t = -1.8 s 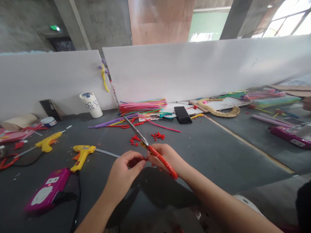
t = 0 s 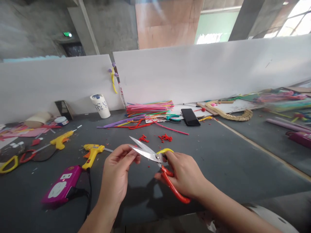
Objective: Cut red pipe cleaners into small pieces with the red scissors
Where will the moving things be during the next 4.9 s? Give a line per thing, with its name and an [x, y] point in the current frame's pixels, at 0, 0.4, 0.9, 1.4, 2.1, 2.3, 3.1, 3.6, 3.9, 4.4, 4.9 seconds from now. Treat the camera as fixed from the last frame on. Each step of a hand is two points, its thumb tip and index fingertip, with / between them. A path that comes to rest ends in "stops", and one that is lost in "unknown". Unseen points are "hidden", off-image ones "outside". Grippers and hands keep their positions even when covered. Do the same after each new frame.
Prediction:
scissors with red and yellow handles: [160, 162] [158, 163] [158, 163] [158, 163] [159, 160] [166, 150] [159, 152] [162, 156] [159, 162] stops
small red pipe cleaner piece: [136, 148] [135, 147] [134, 147] [134, 147] [135, 147] [149, 156] [157, 163] [140, 150] [137, 149] stops
left hand: [136, 151]/[136, 149] [135, 151]/[136, 150] [135, 151]/[135, 149] [134, 150]/[136, 148] [136, 150]/[137, 147] [149, 157]/[150, 158] [159, 165]/[159, 165] [141, 153]/[141, 151] [138, 153]/[139, 151] stops
right hand: [156, 176]/[164, 164] [156, 171]/[165, 166] [155, 170]/[166, 168] [155, 171]/[167, 169] [158, 166]/[169, 169] [161, 160]/[166, 163] [163, 166]/[163, 165] [155, 167]/[162, 160] [158, 173]/[164, 164] [157, 171]/[165, 164] [157, 171]/[166, 166]

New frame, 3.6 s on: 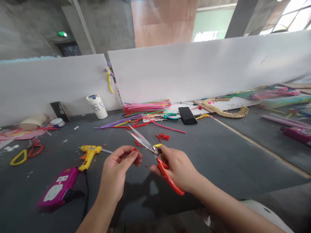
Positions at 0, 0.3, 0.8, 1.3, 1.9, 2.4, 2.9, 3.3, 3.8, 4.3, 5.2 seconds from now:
scissors with red and yellow handles: [158, 155] [156, 161] [156, 162] [156, 162] [155, 161] [160, 146] [157, 149] [154, 151] [159, 151] [156, 162] [157, 162]
small red pipe cleaner piece: [136, 150] [132, 149] [131, 148] [130, 148] [131, 146] [151, 162] [152, 166] [152, 164] [140, 153] [131, 149] [133, 149]
left hand: [137, 153]/[137, 151] [134, 153]/[134, 151] [133, 153]/[133, 149] [133, 151]/[134, 150] [131, 152]/[132, 149] [152, 164]/[153, 166] [151, 166]/[152, 167] [153, 166]/[154, 167] [142, 156]/[141, 156] [134, 153]/[134, 151] [133, 154]/[133, 150]
right hand: [151, 166]/[159, 159] [154, 172]/[160, 164] [154, 171]/[162, 163] [154, 171]/[163, 165] [155, 167]/[166, 167] [155, 159]/[154, 160] [155, 164]/[156, 165] [156, 164]/[156, 164] [151, 161]/[158, 160] [154, 173]/[160, 163] [155, 174]/[162, 165]

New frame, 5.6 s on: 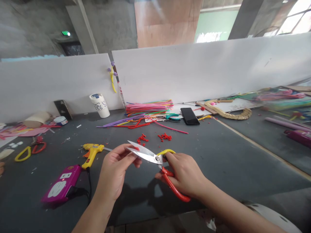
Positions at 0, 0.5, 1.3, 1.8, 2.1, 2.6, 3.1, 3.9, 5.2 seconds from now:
scissors with red and yellow handles: [160, 162] [160, 163] [159, 163] [160, 156] [159, 157] [163, 149] [157, 150] [162, 148] [161, 147]
small red pipe cleaner piece: [137, 149] [136, 149] [136, 147] [138, 150] [144, 155] [153, 163] [153, 163] [154, 159] [154, 162]
left hand: [137, 152]/[137, 149] [137, 153]/[138, 152] [136, 153]/[137, 151] [138, 151]/[137, 151] [134, 148]/[133, 148] [152, 165]/[154, 167] [151, 164]/[154, 166] [151, 158]/[153, 160] [153, 163]/[154, 163]
right hand: [158, 173]/[164, 165] [158, 173]/[165, 167] [159, 170]/[169, 169] [156, 171]/[163, 159] [156, 168]/[163, 157] [159, 160]/[160, 162] [161, 164]/[160, 164] [161, 160]/[159, 159] [156, 160]/[156, 161]

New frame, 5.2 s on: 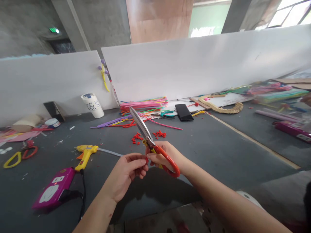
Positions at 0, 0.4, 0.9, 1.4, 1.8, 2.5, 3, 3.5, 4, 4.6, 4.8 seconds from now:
scissors with red and yellow handles: [154, 145] [154, 145] [155, 143] [152, 147] [150, 148] [155, 148] [153, 159] [153, 160] [153, 160] [153, 158] [157, 148]
small red pipe cleaner piece: [147, 160] [147, 162] [146, 158] [147, 159] [146, 159] [134, 149] [125, 148] [125, 148] [124, 148] [126, 149] [137, 153]
left hand: [146, 161]/[147, 161] [148, 163]/[149, 163] [146, 160]/[146, 161] [147, 161]/[148, 162] [147, 161]/[147, 159] [135, 151]/[134, 151] [126, 152]/[126, 149] [127, 152]/[126, 149] [127, 151]/[127, 150] [127, 151]/[127, 150] [138, 156]/[137, 157]
right hand: [149, 158]/[149, 159] [149, 158]/[149, 160] [148, 155]/[149, 156] [150, 158]/[151, 158] [149, 157]/[149, 159] [146, 157]/[153, 154] [149, 168]/[158, 160] [148, 170]/[157, 161] [149, 169]/[158, 163] [150, 164]/[160, 164] [152, 158]/[157, 161]

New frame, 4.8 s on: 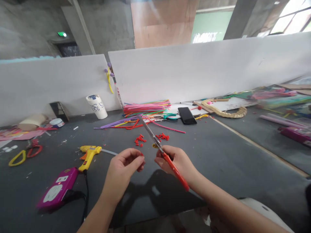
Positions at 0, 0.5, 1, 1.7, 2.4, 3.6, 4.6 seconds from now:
scissors with red and yellow handles: [162, 151] [155, 149] [156, 149] [157, 149] [157, 155] [155, 162] [157, 158]
small red pipe cleaner piece: [142, 155] [152, 163] [150, 162] [151, 164] [134, 149] [129, 149] [129, 147]
left hand: [142, 157]/[142, 159] [150, 167]/[152, 170] [150, 161]/[151, 162] [152, 164]/[152, 165] [135, 152]/[132, 151] [129, 151]/[129, 151] [131, 150]/[129, 149]
right hand: [156, 160]/[161, 163] [155, 161]/[156, 163] [155, 162]/[155, 161] [153, 159]/[155, 160] [150, 168]/[159, 160] [152, 169]/[160, 165] [151, 164]/[162, 167]

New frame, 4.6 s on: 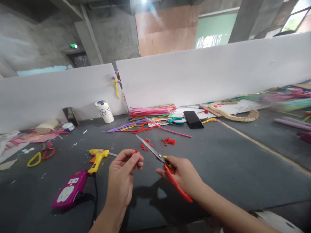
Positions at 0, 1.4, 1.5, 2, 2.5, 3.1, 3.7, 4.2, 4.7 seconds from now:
scissors with red and yellow handles: [164, 162] [175, 134] [176, 134] [172, 136] [161, 150] [162, 151] stops
small red pipe cleaner piece: hidden hidden [149, 144] [150, 144] [153, 158] [155, 164] [148, 158] [152, 161] [156, 163]
left hand: [138, 154]/[137, 153] [147, 146]/[149, 148] [149, 145]/[151, 147] [151, 144]/[151, 145] [152, 159]/[150, 158] [156, 164]/[151, 163] [148, 158]/[144, 157] [152, 161]/[152, 159] [157, 163]/[157, 167]
right hand: [158, 169]/[169, 172] [170, 137]/[180, 143] [170, 137]/[179, 143] [167, 141]/[175, 146] [157, 161]/[158, 163] [158, 163]/[161, 168] [160, 160]/[161, 165] [159, 159]/[161, 168] [158, 162]/[160, 164]

